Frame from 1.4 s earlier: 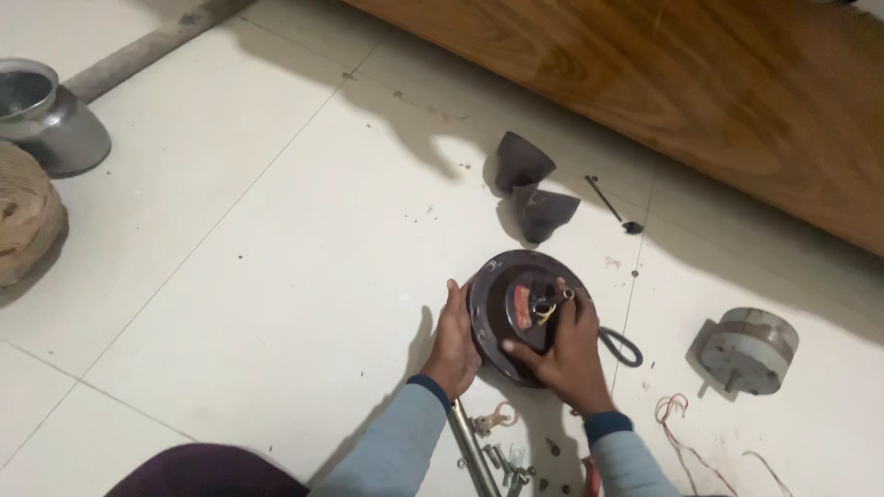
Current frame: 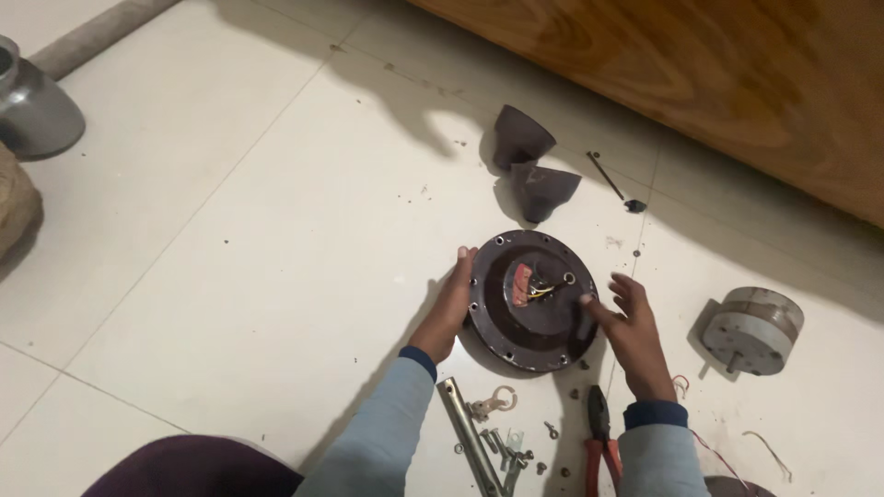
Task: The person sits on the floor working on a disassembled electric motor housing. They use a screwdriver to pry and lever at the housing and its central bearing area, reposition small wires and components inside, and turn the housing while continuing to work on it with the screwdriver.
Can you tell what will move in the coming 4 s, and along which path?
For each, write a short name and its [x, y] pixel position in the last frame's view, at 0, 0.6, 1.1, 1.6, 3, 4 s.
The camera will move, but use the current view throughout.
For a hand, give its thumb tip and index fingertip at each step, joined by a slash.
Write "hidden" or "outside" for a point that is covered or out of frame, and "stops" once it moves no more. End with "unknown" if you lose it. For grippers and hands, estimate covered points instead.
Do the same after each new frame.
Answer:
dark round motor housing: [533, 300] [533, 302] [528, 303] [524, 306] [525, 314] [526, 318]
left hand: [464, 245]/[476, 248] [479, 239]/[479, 242] [462, 230]/[481, 215] [458, 235]/[480, 223] [456, 240]/[485, 236] [458, 239]/[484, 241]
right hand: [589, 301]/[613, 276] [616, 320]/[595, 307] [626, 291]/[587, 269] [619, 287]/[597, 262] [616, 284]/[575, 273] [612, 290]/[578, 279]

